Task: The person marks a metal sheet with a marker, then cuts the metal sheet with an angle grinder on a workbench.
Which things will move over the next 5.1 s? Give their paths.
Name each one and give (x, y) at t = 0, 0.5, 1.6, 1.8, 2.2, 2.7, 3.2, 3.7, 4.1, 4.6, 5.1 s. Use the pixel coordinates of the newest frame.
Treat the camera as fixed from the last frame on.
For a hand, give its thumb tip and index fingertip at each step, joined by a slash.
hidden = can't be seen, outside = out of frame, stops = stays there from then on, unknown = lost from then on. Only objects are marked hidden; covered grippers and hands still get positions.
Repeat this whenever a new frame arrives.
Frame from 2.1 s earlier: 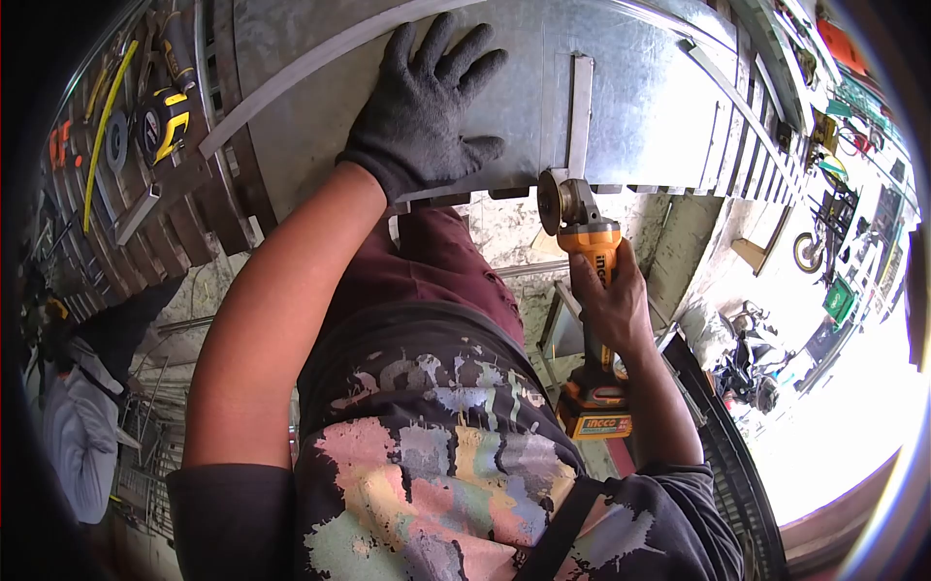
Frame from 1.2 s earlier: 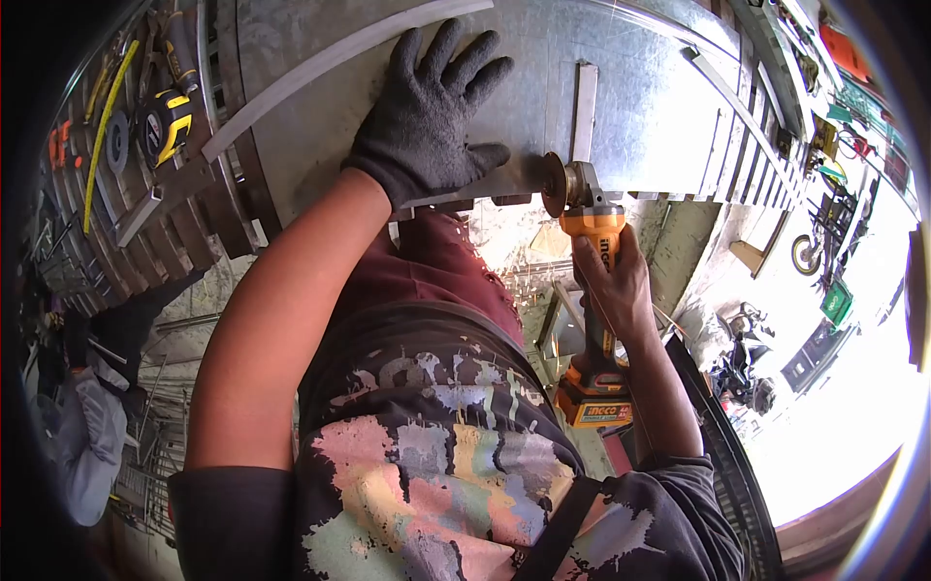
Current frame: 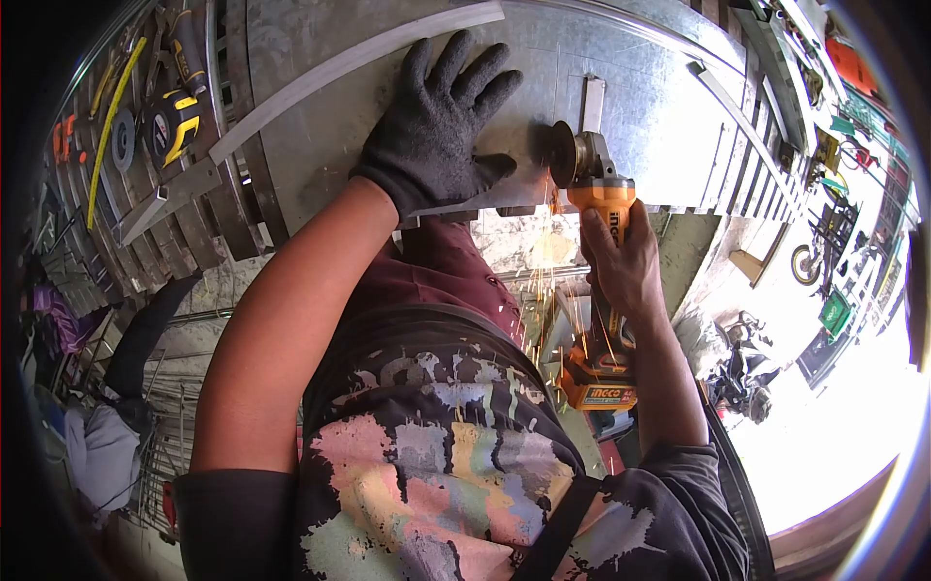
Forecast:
orange cordless angle grinder: (605, 235) (612, 220) (625, 154) (624, 150) (622, 159) (620, 174) (618, 177) (616, 217) (613, 225) (620, 206) (622, 181)
right hand: (587, 214)/(602, 214) (594, 196)/(607, 198) (603, 120)/(618, 137) (603, 114)/(619, 131) (602, 128)/(617, 138) (604, 142)/(617, 151) (597, 150)/(610, 157) (598, 193)/(610, 196) (594, 201)/(610, 201) (601, 181)/(611, 180) (601, 157)/(610, 164)

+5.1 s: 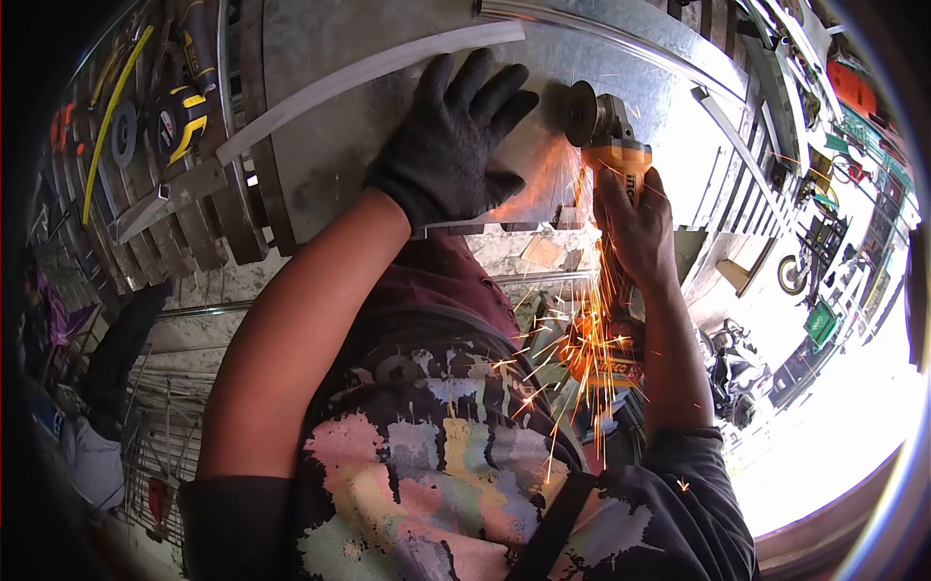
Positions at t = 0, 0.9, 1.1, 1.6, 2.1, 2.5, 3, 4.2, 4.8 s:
orange cordless angle grinder: (618, 200) (618, 221) (612, 252) (645, 348) (645, 390) (683, 328) (748, 246) (773, 184) (769, 176)
large metal sheet with hinges: (516, 116) (516, 116) (516, 116) (516, 116) (516, 116) (516, 116) (516, 116) (516, 116) (570, 102)
left hand: (514, 172)/(522, 92) (517, 175)/(527, 94) (522, 178)/(530, 93) (508, 173)/(521, 87) (498, 234)/(539, 167) (518, 195)/(530, 120) (534, 170)/(497, 125) (663, 255)/(643, 248) (670, 201)/(650, 214)
right hand: (600, 177)/(608, 182) (601, 194)/(611, 197) (597, 229)/(614, 226) (630, 346)/(650, 337) (645, 384)/(637, 383) (664, 341)/(668, 327) (741, 263)/(748, 234) (764, 192)/(776, 176) (762, 195)/(771, 172)

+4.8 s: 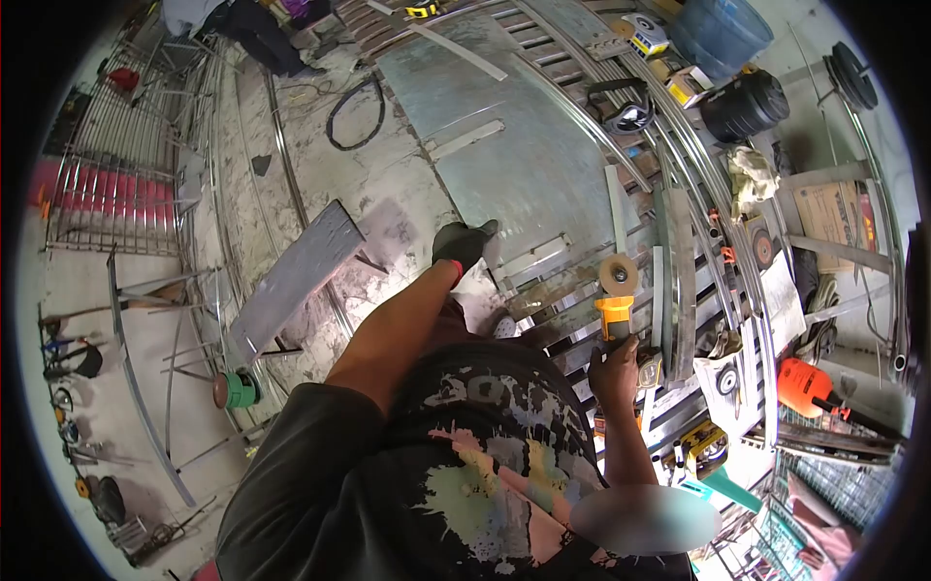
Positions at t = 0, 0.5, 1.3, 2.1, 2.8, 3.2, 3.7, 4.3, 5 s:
large metal sheet with hinges: (502, 145) (480, 145) (475, 145) (477, 138) (488, 154) stops
flat metal strip: (460, 49) (460, 49) (460, 49) (460, 49) (455, 47) (438, 64) (415, 18) (408, 23) (375, 17)
left hand: (495, 225)/(477, 244) (438, 215)/(429, 235) (385, 254)/(410, 268) (416, 161)/(420, 147) (467, 60)/(474, 51) (456, 69)/(456, 67) (434, 16)/(437, 13) (429, 22)/(432, 18) (377, 24)/(386, 20)
right hand: (598, 351)/(625, 339) (599, 345)/(620, 338) (600, 340)/(623, 333) (616, 366)/(646, 346) (528, 381)/(577, 394) (489, 383)/(531, 404) (407, 282)/(439, 298) (384, 260)/(410, 255) (396, 230)/(427, 216)

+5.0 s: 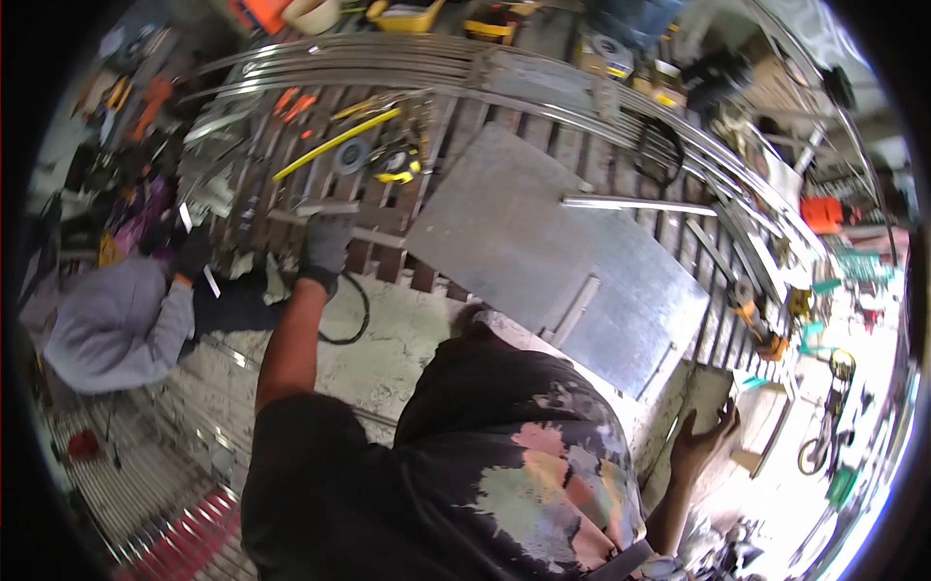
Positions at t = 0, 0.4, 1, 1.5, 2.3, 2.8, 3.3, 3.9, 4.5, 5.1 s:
large metal sheet with hinges: (556, 257) (556, 257) (556, 257) (556, 257) (556, 257) (556, 257) (556, 257) (556, 257) (558, 263) (548, 297)
shiny steel tube: (642, 205) (642, 205) (642, 205) (643, 211) (669, 217) (650, 212) (634, 187) (668, 206) stops
small metal offcut: hidden (597, 188) (594, 180) (606, 200) hidden hidden (691, 249) stops
left hand: (342, 232)/(345, 219) (536, 224)/(543, 199) (589, 187)/(587, 175) (598, 200)/(609, 193) (673, 238)/(669, 228) (691, 247)/(689, 233) (599, 179)/(593, 173) (586, 365)/(579, 355) (588, 368)/(595, 374) (572, 392)/(566, 387)
right hand: (699, 415)/(733, 399) (677, 431)/(714, 415) (586, 527)/(608, 526) (558, 531)/(568, 534) (561, 527)/(569, 530) (548, 532)/(554, 537) (571, 515)/(578, 516) (614, 470)/(631, 463) (684, 417)/(699, 398) (685, 386)/(698, 363)

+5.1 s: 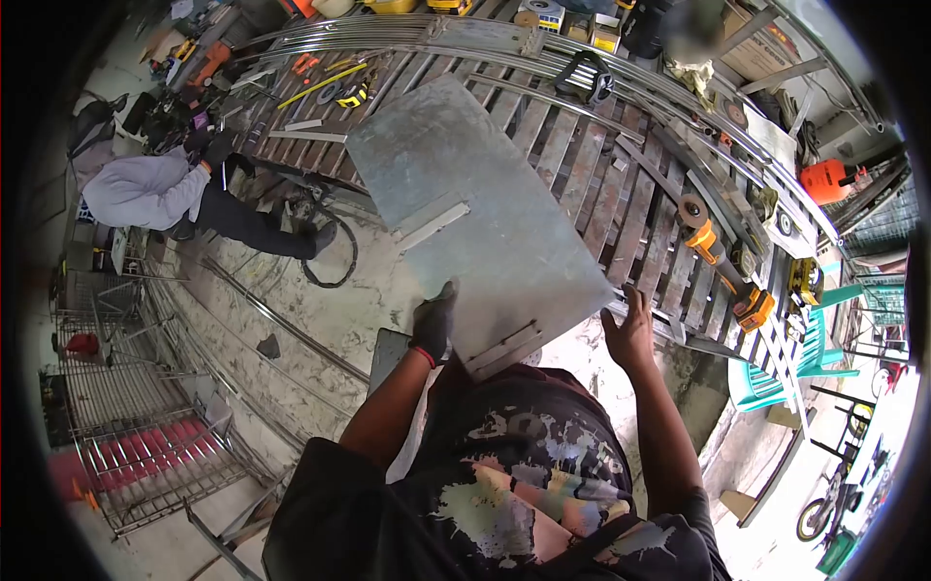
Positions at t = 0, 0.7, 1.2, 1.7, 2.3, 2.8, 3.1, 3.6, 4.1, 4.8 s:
orange cordless angle grinder: (722, 263) (722, 263) (722, 263) (722, 263) (722, 263) (722, 263) (720, 260) (713, 264) (638, 307) (395, 419)
large metal sheet with hinges: (477, 221) (445, 226) (466, 180) (472, 133) (481, 125) (479, 106) (479, 106) (479, 106) (479, 106) (478, 97)
left hand: (459, 289)/(460, 291) (421, 311)/(422, 306) (408, 261)/(408, 255) (396, 157)/(398, 162) (419, 132)/(403, 139) (391, 107)/(387, 107) (389, 191)/(391, 144) (426, 192)/(438, 159) (409, 142)/(410, 125) (441, 87)/(431, 88)
right hand: (606, 313)/(625, 286) (552, 320)/(566, 307) (543, 304)/(558, 305) (510, 238)/(523, 246) (514, 212)/(532, 213) (625, 285)/(660, 279) (712, 280)/(741, 265) (712, 272)/(717, 262) (617, 330)/(624, 317) (362, 420)/(391, 419)

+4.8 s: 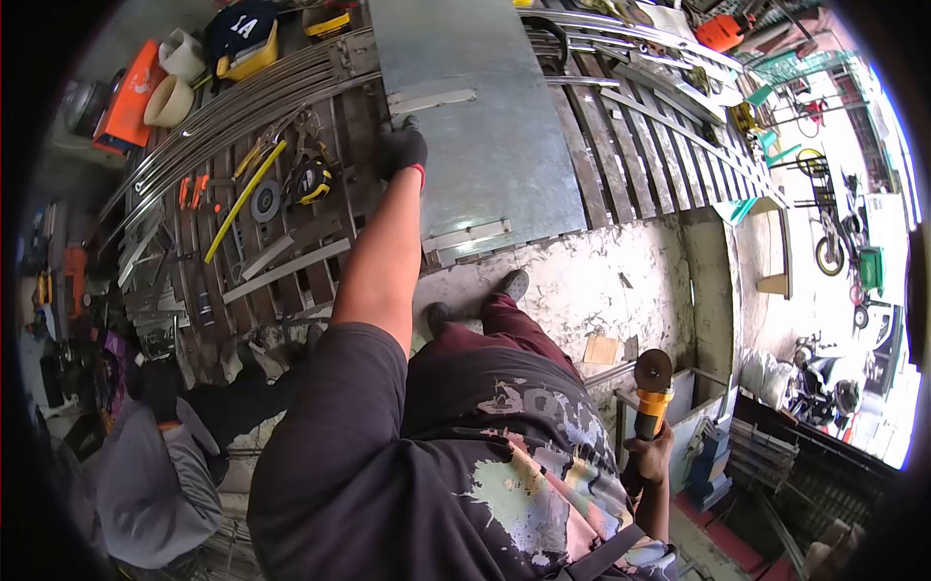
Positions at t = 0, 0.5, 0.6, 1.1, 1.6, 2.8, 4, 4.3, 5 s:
orange cordless angle grinder: (649, 417) (672, 419) (695, 411) (688, 376) (687, 386) (608, 270) (572, 285) (571, 284) (568, 275)
left hand: (413, 116)/(391, 124) (402, 127)/(382, 129) (410, 141)/(384, 136) (416, 175)/(398, 168) (404, 177)/(394, 164) (486, 202)/(486, 158) stops
right hand: (629, 442)/(641, 420) (658, 434)/(662, 416) (675, 425)/(686, 400) (732, 368)/(683, 334) (731, 374)/(678, 355) (608, 254)/(603, 260) (561, 272)/(570, 279) (559, 272)/(570, 280) (557, 263)/(567, 270)

